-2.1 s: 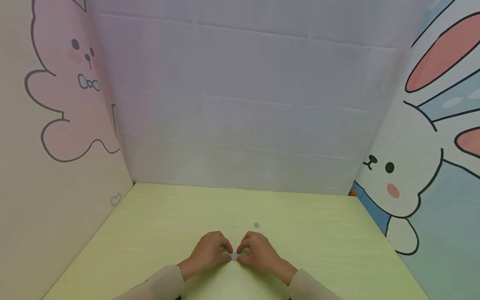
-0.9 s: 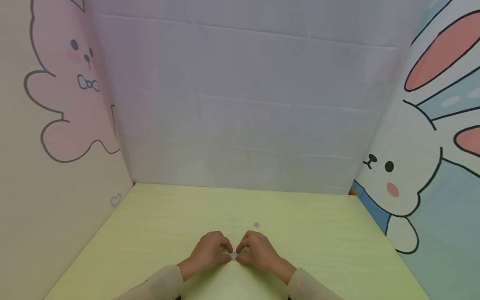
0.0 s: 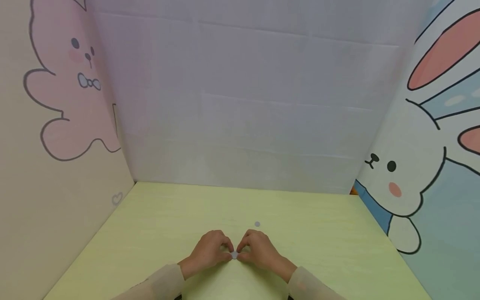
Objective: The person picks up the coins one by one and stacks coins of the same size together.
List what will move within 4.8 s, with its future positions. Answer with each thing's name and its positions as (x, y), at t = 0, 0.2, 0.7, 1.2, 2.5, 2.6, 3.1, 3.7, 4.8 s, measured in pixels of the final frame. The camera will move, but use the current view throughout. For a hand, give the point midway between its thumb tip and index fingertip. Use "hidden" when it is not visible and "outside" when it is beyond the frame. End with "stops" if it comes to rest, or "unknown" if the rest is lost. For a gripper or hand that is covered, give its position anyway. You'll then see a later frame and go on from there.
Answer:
small silver coin: (257, 224) (257, 224) (257, 224) (257, 224) (258, 224) (257, 224) (259, 226) (261, 232) (265, 244)
right hand: (235, 255) (235, 255) (236, 255) (248, 241) (256, 225) (256, 225) (257, 227) (260, 232) (263, 245)

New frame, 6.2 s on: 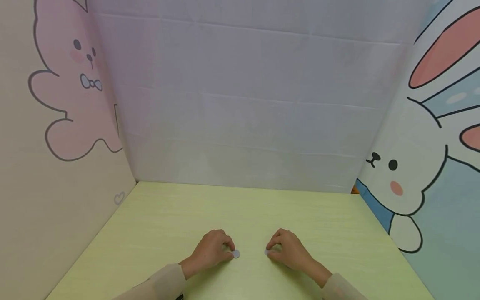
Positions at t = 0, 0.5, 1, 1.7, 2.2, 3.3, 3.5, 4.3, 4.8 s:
left hand: (233, 255) (234, 254) (238, 252) (260, 254) (264, 254) stops
right hand: (265, 253) (266, 253) (267, 254) (267, 255) (267, 255) (287, 265) stops

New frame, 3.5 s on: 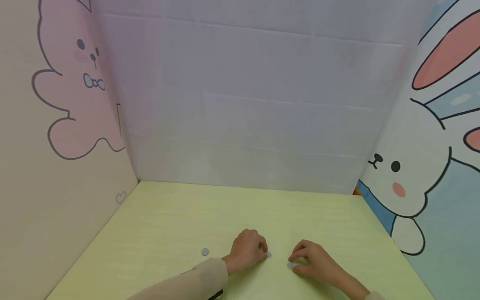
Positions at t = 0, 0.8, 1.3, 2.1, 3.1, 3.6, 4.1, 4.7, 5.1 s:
small silver coin: (290, 265) (290, 266) (290, 266) (279, 258) (269, 255) stops
right hand: (288, 266) (288, 266) (287, 267) (278, 259) (268, 255) stops

